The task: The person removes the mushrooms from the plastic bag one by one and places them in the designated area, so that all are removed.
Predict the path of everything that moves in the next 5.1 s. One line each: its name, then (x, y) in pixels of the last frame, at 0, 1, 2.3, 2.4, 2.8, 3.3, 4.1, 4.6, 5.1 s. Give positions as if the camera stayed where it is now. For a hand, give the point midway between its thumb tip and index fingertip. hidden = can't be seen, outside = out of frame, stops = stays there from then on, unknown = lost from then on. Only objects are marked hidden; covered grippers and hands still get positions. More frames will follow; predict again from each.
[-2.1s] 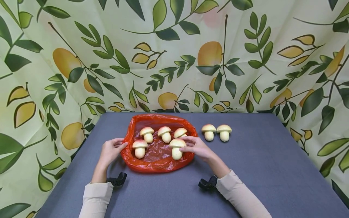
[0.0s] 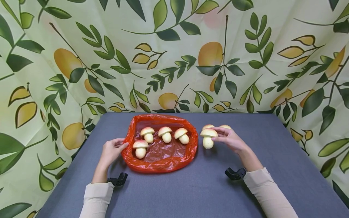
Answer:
cream mushroom with reddish cap: (208, 137) (223, 134) (234, 132) (235, 132) (238, 131) (240, 131) stops
right hand: (213, 134) (228, 131) (240, 130) (240, 130) (242, 128) (244, 128) stops

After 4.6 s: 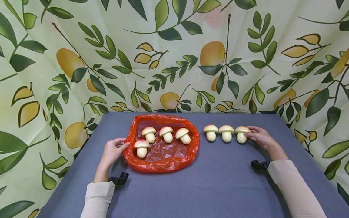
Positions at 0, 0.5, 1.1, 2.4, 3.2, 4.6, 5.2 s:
right hand: (248, 131) (247, 131) (247, 131) (249, 125) (233, 129) (199, 141) (182, 150)

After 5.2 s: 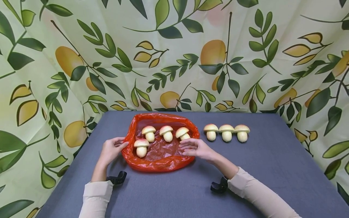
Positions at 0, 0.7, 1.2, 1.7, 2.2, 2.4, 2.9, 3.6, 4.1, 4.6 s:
right hand: (183, 150) (168, 149) (159, 149) (152, 147) (148, 143) (147, 142) (144, 143) (142, 149) (143, 149) (145, 147)

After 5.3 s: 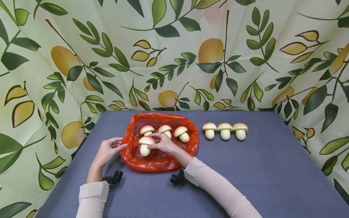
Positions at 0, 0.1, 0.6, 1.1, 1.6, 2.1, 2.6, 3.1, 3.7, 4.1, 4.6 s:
cream mushroom with reddish cap: (146, 145) (148, 145) (154, 146) (160, 146) (167, 149) (174, 151) (187, 151) (199, 149) (209, 148) (211, 149) (213, 148)
right hand: (148, 142) (150, 142) (156, 142) (162, 143) (170, 145) (178, 148) (190, 148) (202, 146) (213, 146) stops

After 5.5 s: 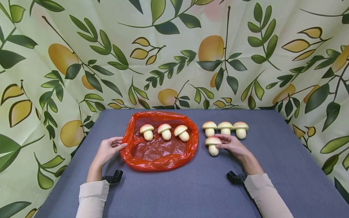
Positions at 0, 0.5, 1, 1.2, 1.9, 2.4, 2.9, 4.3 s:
right hand: (217, 141) (219, 140) (219, 134) (218, 133) (217, 139) (213, 138) (211, 133) (180, 130)

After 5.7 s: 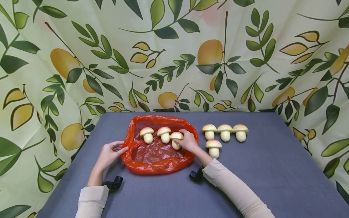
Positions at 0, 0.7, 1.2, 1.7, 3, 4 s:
cream mushroom with reddish cap: (176, 140) (176, 139) (174, 139) (175, 140) (188, 143) (200, 143)
right hand: (178, 137) (177, 136) (176, 136) (177, 136) (190, 139) (204, 139)

